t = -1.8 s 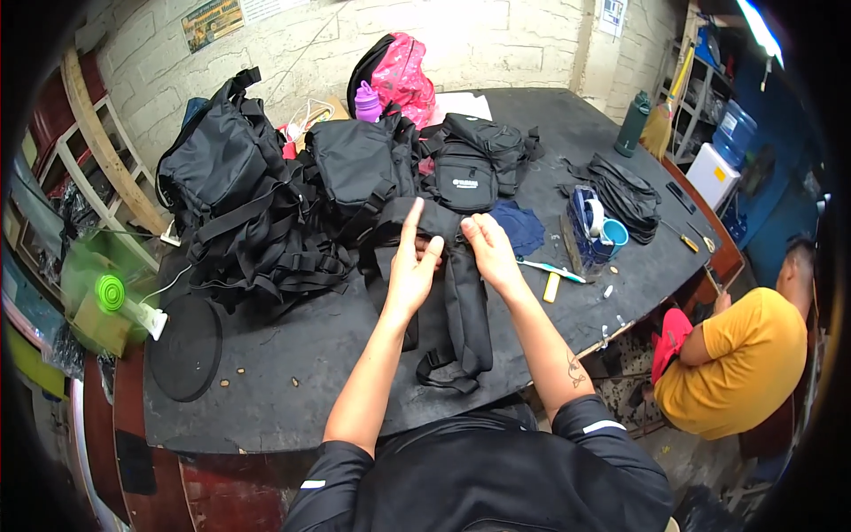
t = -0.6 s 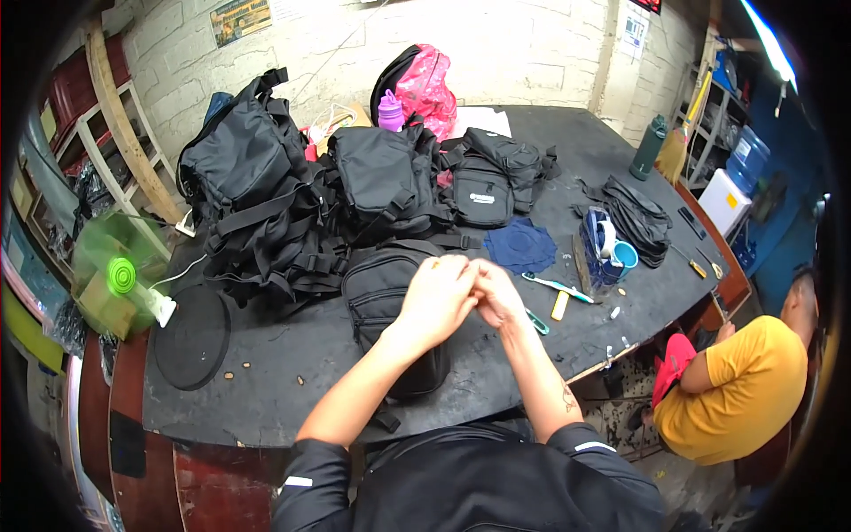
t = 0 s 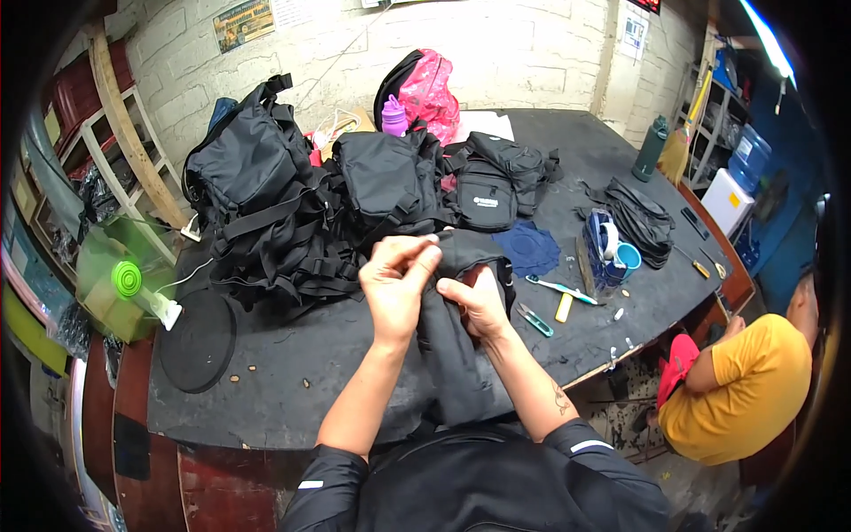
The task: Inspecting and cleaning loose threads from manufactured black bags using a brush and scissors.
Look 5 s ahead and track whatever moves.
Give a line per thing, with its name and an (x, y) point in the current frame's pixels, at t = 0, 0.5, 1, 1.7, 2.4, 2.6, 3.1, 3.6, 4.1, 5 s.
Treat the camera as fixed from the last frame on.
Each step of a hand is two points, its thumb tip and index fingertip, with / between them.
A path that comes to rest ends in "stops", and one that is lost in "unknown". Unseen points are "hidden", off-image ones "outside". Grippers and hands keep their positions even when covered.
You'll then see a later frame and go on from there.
black Yamaha leg bag: (455, 326) (456, 333) (435, 290) (430, 303) (442, 307) (435, 301) (442, 298) (440, 295) (437, 293) (425, 293)
left hand: (433, 254)/(429, 242) (394, 283)/(412, 277) (335, 248)/(367, 242) (320, 275)/(343, 273) (337, 270)/(367, 261) (318, 264)/(346, 247) (331, 258)/(356, 242) (343, 232)/(371, 220) (351, 219)/(375, 217) (434, 164)/(448, 179)
right hand: (442, 288)/(445, 237) (544, 294)/(494, 240) (530, 246)/(498, 243) (487, 257)/(479, 261) (541, 240)/(531, 235) (535, 241)/(531, 234) (537, 231)/(536, 226) (522, 222)/(517, 215) (511, 216)/(496, 213) (448, 231)/(469, 202)

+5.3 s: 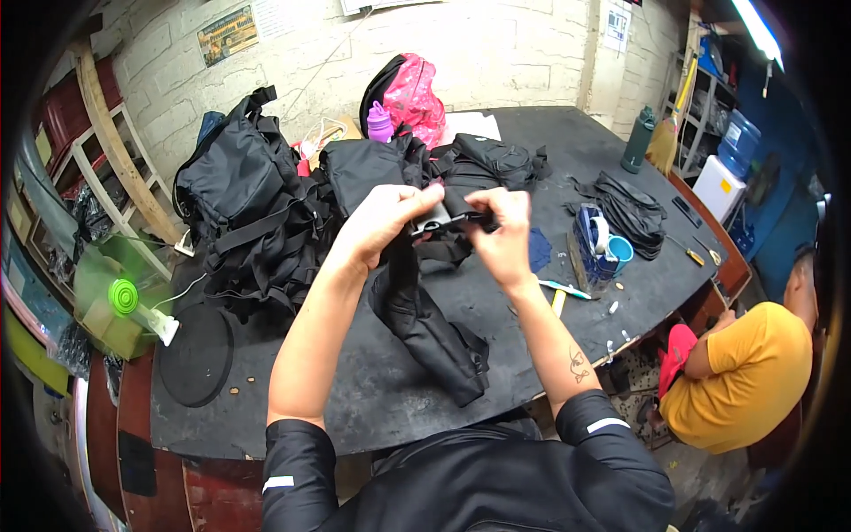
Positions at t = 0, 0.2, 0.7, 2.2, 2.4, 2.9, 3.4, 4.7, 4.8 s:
black Yamaha leg bag: (423, 313) (419, 319) (436, 343) (414, 346) (419, 342) (422, 355) stops
left hand: (442, 193)/(435, 221) (418, 226)/(415, 238) (440, 259)/(420, 271) (311, 298)/(320, 307) (322, 293)/(332, 301) (387, 291)/(367, 300) (412, 296)/(389, 297) (419, 294)/(396, 248) (419, 295)/(406, 252)
right hand: (464, 227)/(472, 197) (528, 212)/(531, 177) (437, 288)/(442, 253) (689, 94)/(677, 98) (685, 85)/(662, 78) (403, 301)/(411, 252) (442, 314)/(416, 238) (459, 290)/(456, 221) (453, 290)/(447, 221)

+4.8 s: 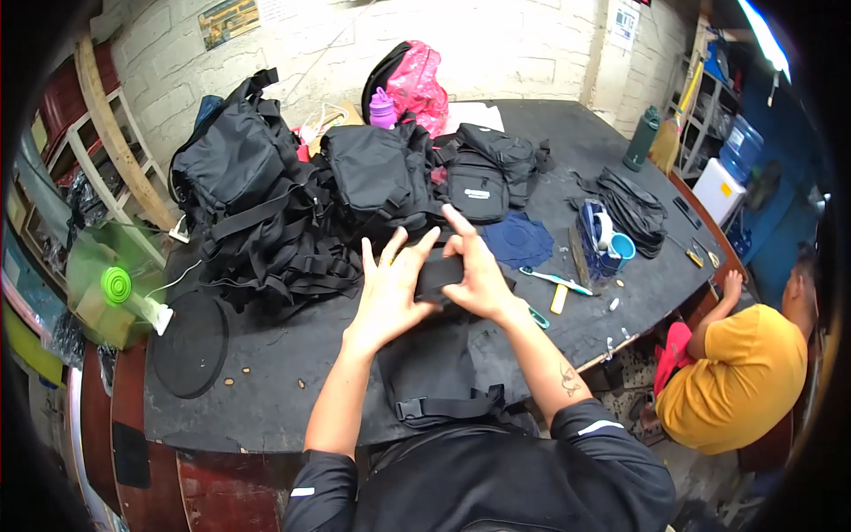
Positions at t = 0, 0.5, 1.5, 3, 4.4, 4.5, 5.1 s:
black Yamaha leg bag: (428, 348) (425, 349) (446, 339) (446, 350) stops
yellow lighter: (558, 299) (558, 299) (557, 303) (460, 270) stops
left hand: (423, 285)/(411, 241) (291, 297)/(290, 284) (462, 259)/(458, 234) (432, 235)/(432, 242) (434, 240)/(437, 237) (433, 242)/(432, 242) (427, 241)/(427, 244)
right hand: (457, 281)/(454, 211) (499, 265)/(509, 252) (546, 285)/(561, 283) (447, 264)/(462, 259) (447, 259)/(458, 259) (444, 261)/(457, 259) (443, 266)/(454, 257)

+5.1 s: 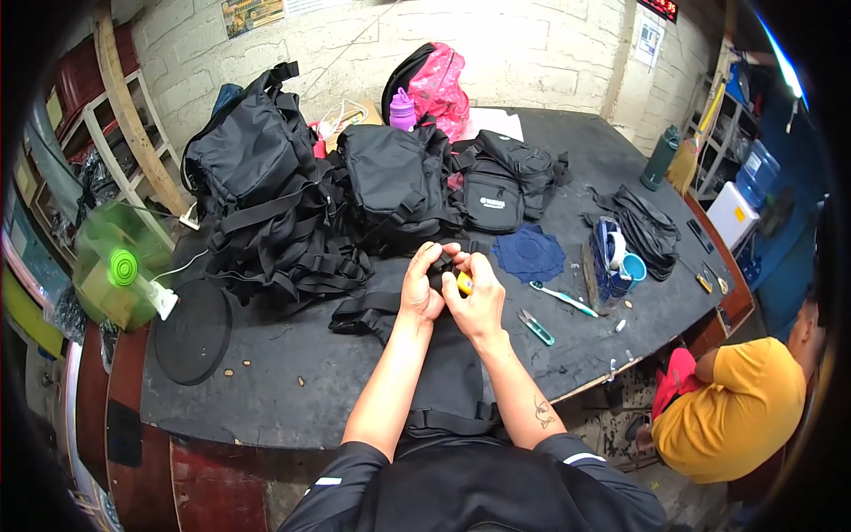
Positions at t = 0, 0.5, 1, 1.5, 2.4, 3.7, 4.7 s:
black Yamaha leg bag: (448, 362) (451, 364) (453, 365) (426, 330) (434, 314) (427, 321) (429, 314)
yellow lighter: (464, 283) (465, 283) (468, 281) (510, 316) (551, 311) stops
left hand: (437, 249)/(438, 252) (442, 249)/(443, 254) (443, 249)/(443, 253) (411, 159)/(408, 141) (448, 382)/(448, 366) (434, 379)/(432, 381) (453, 369)/(454, 357)
right hand: (452, 276)/(463, 268) (453, 275)/(466, 267) (455, 273)/(468, 268) (483, 330)/(499, 312) (498, 344)/(495, 320) (542, 285)/(541, 263) (490, 348)/(486, 321)

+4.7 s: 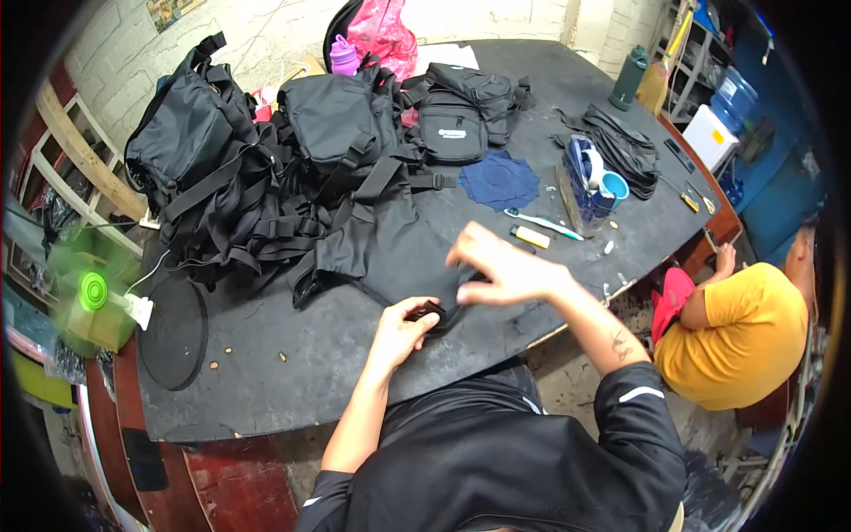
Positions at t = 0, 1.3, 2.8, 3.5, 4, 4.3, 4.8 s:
black Yamaha leg bag: (399, 259) (406, 258) (389, 261) (375, 262) (384, 256) (384, 255) (377, 257)
yellow lighter: (532, 237) (532, 237) (525, 237) (447, 270) (477, 237) (472, 249) (449, 272)
left hand: (435, 315)/(435, 301) (439, 313)/(439, 320) (418, 238)/(416, 255) (410, 246)/(416, 256) (451, 258)/(440, 249) (444, 257)/(436, 250) (405, 241)/(416, 248)
right hand: (471, 286)/(462, 258) (439, 338)/(417, 288) (519, 239)/(530, 228) (433, 269)/(443, 259) (456, 235)/(455, 246) (449, 243)/(462, 253) (433, 267)/(447, 258)

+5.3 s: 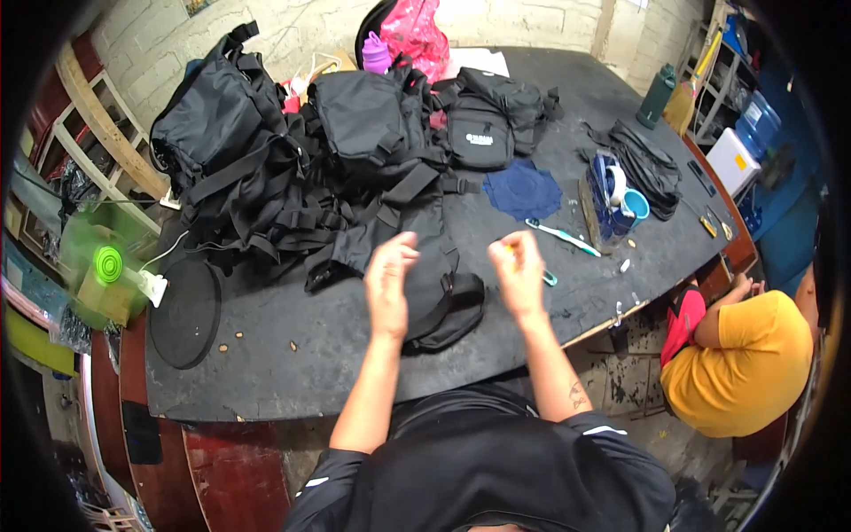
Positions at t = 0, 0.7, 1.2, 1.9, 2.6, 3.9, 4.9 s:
black Yamaha leg bag: (419, 266) (400, 259) (347, 96) (369, 106) stops
black Yamaha leg bag: (508, 98) (508, 98) (508, 98) (508, 98) (479, 138) (407, 239) (401, 247)
yellow lighter: (515, 257) (560, 251) stops
left hand: (392, 251)/(410, 256) (397, 295)/(361, 271) (321, 102)/(287, 80) (453, 266)/(437, 236) (397, 229)/(419, 222) (369, 244)/(392, 232) (360, 255)/(367, 240)
right hand: (497, 249)/(508, 251) (477, 311)/(477, 296) (479, 294)/(471, 295) (520, 135)/(537, 127) (484, 207)/(484, 166) (460, 228)/(472, 234) (463, 237)/(479, 233)

